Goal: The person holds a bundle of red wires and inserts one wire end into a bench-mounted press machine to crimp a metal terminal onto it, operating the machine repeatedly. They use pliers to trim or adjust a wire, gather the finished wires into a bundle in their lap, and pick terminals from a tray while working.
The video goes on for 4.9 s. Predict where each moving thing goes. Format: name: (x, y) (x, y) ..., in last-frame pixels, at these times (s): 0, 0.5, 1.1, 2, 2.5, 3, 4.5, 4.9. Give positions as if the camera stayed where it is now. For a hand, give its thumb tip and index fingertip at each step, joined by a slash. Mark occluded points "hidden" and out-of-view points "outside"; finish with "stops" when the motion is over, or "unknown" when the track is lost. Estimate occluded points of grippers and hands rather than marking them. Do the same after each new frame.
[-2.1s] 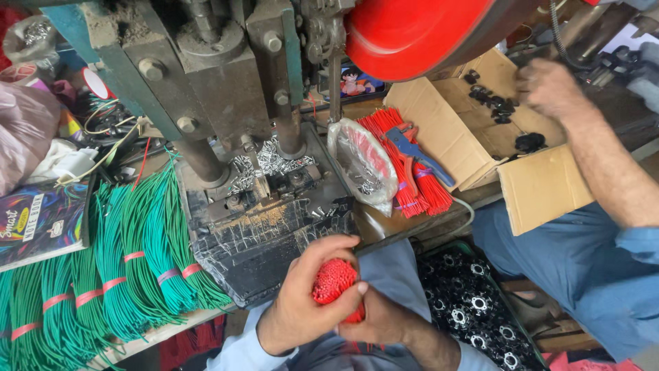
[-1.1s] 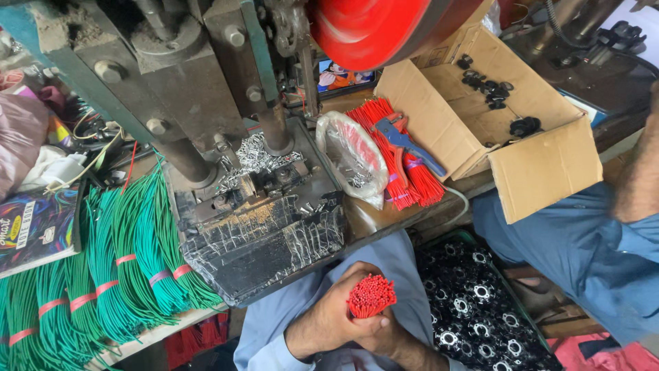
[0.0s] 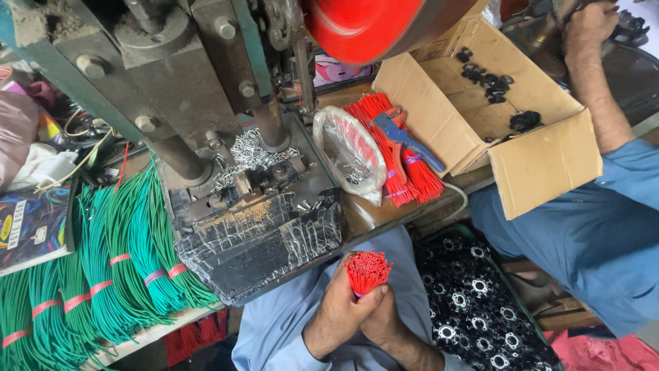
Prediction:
bundle of red wires with purple tie: (367, 275) (371, 283) (376, 310) (359, 324) (345, 289) (301, 317) (295, 290) (300, 295)
left hand: (382, 291)/(375, 269) (391, 297)/(373, 262) (390, 335)/(389, 330) outside/(368, 335) (362, 292)/(343, 263) (316, 333)/(313, 298) (299, 298)/(307, 275) (300, 298)/(311, 279)
right hand: (346, 296)/(348, 286) (348, 296)/(351, 280) (363, 355)/(350, 352) (348, 336)/(327, 318) (325, 312)/(323, 291) (365, 315)/(335, 277) (301, 27)/(303, 3) (304, 29)/(306, 5)

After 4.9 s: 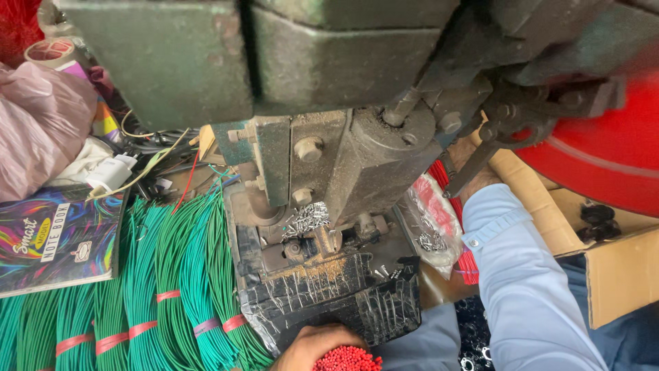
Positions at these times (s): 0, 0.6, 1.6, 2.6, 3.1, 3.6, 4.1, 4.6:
left hand: (349, 368)/(358, 343) (347, 369)/(356, 347) outside/(356, 347) outside/(361, 356) outside/(363, 359) outside/(363, 360) outside/(359, 346) outside/(374, 346)
right hand: (410, 82)/(417, 58) (416, 88)/(422, 67) (417, 90)/(425, 69) (423, 89)/(430, 69) (423, 90)/(430, 69) (421, 89)/(429, 68) (416, 100)/(422, 78) (468, 231)/(481, 202)

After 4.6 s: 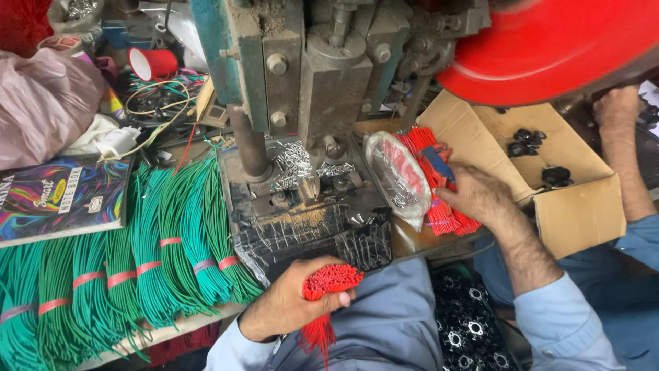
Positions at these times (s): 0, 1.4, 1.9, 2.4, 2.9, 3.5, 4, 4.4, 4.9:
bundle of red wires with purple tie: (325, 294) (329, 311) (341, 310) (323, 333) (330, 320) (333, 299) (335, 293) (351, 293) (375, 340)
red and blue wire stripper pliers: (440, 167) (374, 253) (357, 264) (351, 290) (359, 277) (381, 234) (426, 177) (449, 175) (449, 175)
left hand: (350, 302)/(351, 280) (363, 306)/(363, 282) (373, 309)/(374, 276) (378, 315)/(381, 264) (366, 300)/(356, 235) (365, 301)/(361, 247) (364, 304)/(365, 252) (378, 299)/(375, 281) (406, 350)/(404, 327)
right hand: (438, 194)/(450, 169) (396, 287)/(375, 260) (391, 287)/(367, 268) (388, 303)/(360, 289) (393, 291)/(375, 273) (391, 280)/(376, 259) (436, 203)/(432, 184) (388, 311)/(365, 253) (361, 337)/(342, 319)

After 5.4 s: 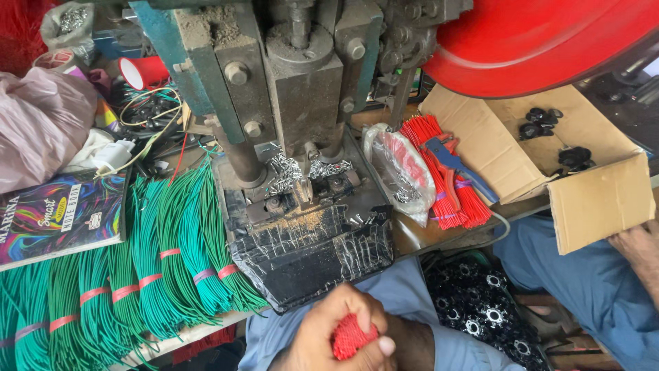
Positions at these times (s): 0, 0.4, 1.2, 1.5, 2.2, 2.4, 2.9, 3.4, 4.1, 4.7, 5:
bundle of red wires with purple tie: (353, 338) (316, 313) (309, 298) (314, 300) (324, 312) (324, 300) (313, 303) (307, 301) (334, 314) hidden hidden
left hand: (385, 341)/(359, 325) (334, 295)/(302, 284) (311, 299)/(260, 243) (339, 306)/(328, 262) (348, 306)/(342, 291) (349, 305)/(338, 282) (345, 304)/(332, 290) (334, 302)/(327, 293) (337, 314)/(343, 308) (340, 316)/(347, 313) (341, 315)/(347, 313)
right hand: outside/(357, 359) (327, 360)/(315, 317) (331, 341)/(325, 316) (347, 336)/(338, 313) (333, 353)/(319, 328) (350, 319)/(347, 291) (329, 343)/(325, 318) (389, 130)/(394, 128) (379, 44)/(394, 36) (392, 51)/(406, 40) (383, 43)/(397, 30)

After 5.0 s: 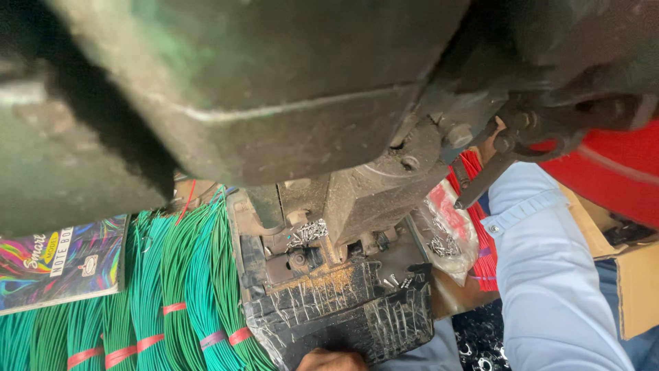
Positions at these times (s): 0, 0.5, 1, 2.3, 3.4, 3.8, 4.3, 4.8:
red and blue wire stripper pliers: hidden hidden hidden (527, 250) (392, 370) outside outside outside
left hand: outside outside outside/(365, 370) outside/(370, 363) outside/(394, 354) outside/(397, 336) outside/(405, 354) outside/(398, 345)
right hand: (430, 71)/(447, 56) (420, 64)/(440, 43) (426, 83)/(442, 61) (508, 257)/(513, 215) outside/(400, 353) outside outside outside

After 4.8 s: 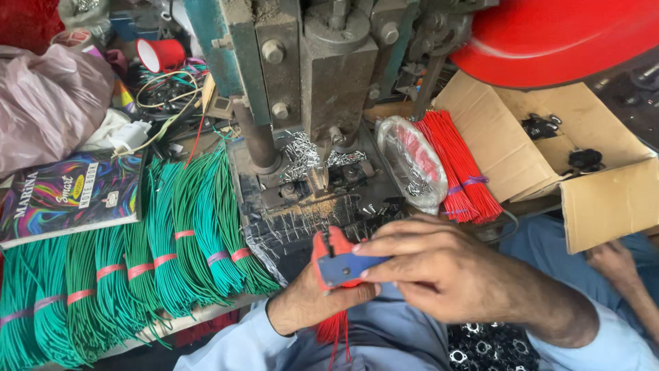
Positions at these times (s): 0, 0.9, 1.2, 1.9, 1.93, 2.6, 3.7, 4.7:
bundle of red wires with purple tie: (334, 314) (347, 288) (347, 306) (348, 285) (350, 285) (358, 282) (288, 331) (217, 315)
red and blue wire stripper pliers: (355, 265) (377, 217) (349, 260) (385, 206) (373, 217) (411, 195) (462, 167) (462, 167)
left hand: (375, 295)/(376, 264) (380, 285)/(377, 266) (384, 291)/(378, 265) (377, 278)/(376, 264) (378, 279)/(377, 262) (379, 295)/(372, 280) (262, 294)/(257, 290) (50, 330)/(66, 302)
right hand: (398, 286)/(368, 275) (407, 251)/(385, 229) (398, 276)/(373, 265) (407, 237)/(390, 217) (403, 246)/(383, 228) (429, 219)/(418, 200) outside/(317, 360) (326, 319)/(302, 289)

